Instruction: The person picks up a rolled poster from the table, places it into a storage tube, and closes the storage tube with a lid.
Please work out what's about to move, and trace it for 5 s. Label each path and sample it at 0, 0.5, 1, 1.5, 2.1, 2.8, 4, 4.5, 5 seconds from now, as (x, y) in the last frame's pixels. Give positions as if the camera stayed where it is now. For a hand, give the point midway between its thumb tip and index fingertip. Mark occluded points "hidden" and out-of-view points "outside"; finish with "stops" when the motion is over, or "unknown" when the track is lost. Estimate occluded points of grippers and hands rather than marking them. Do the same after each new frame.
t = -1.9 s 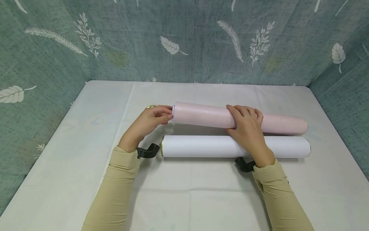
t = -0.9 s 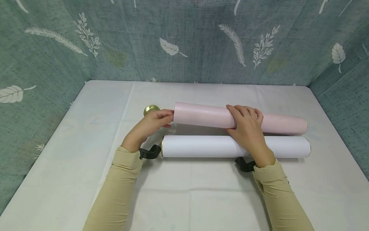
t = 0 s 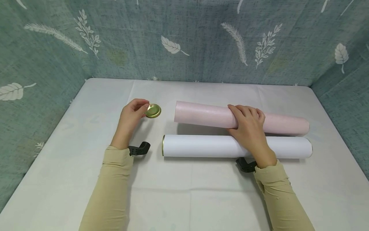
gold metal lid: (153, 111) (153, 110) (159, 115) (163, 119) (165, 120) (157, 117) (152, 105) (166, 111) (171, 114)
left hand: (143, 103) (146, 105) (154, 115) (158, 117) (160, 120) (152, 115) (150, 111) (160, 114) (165, 113)

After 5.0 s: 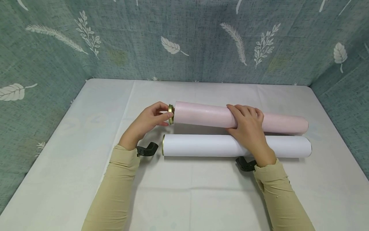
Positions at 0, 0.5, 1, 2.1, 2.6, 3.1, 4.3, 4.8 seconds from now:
pink storage tube: (240, 118) (240, 119) (240, 119) (240, 119) (240, 119) (240, 119) (230, 113) (225, 111)
gold metal lid: (171, 114) (172, 112) (173, 113) (174, 114) (175, 114) (174, 114) (165, 108) (161, 108)
left hand: (165, 113) (165, 113) (165, 116) (169, 111) (170, 111) (169, 111) (161, 110) (157, 113)

